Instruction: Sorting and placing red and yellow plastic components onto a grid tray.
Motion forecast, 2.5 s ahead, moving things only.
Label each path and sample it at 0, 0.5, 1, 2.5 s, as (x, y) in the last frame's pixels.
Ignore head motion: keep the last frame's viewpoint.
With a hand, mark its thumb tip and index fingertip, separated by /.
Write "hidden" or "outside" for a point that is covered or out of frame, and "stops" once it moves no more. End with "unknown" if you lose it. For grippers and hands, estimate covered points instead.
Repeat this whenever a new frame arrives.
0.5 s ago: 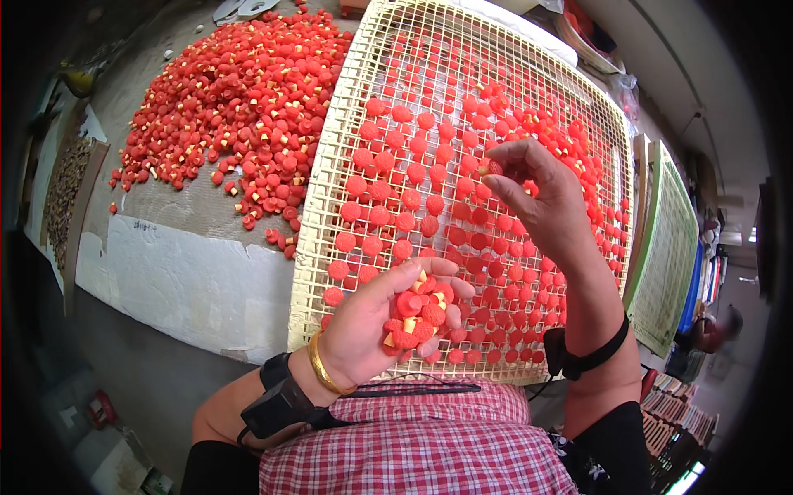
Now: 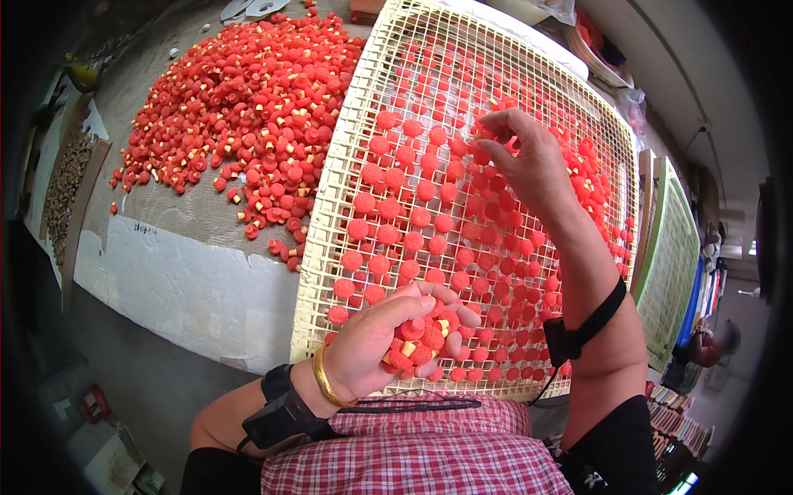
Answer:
handful of red and yellow plastic components: (419, 342) (423, 332) (425, 334) (406, 307)
red plastic cap component: (484, 132) (473, 126) (470, 124) (459, 122)
left hand: (423, 295)/(457, 298) (435, 286)/(468, 285) (430, 286)/(452, 288) (403, 252)/(440, 248)
right hand: (482, 142)/(486, 124) (473, 132)/(475, 117) (469, 133)/(468, 117) (466, 164)/(469, 138)

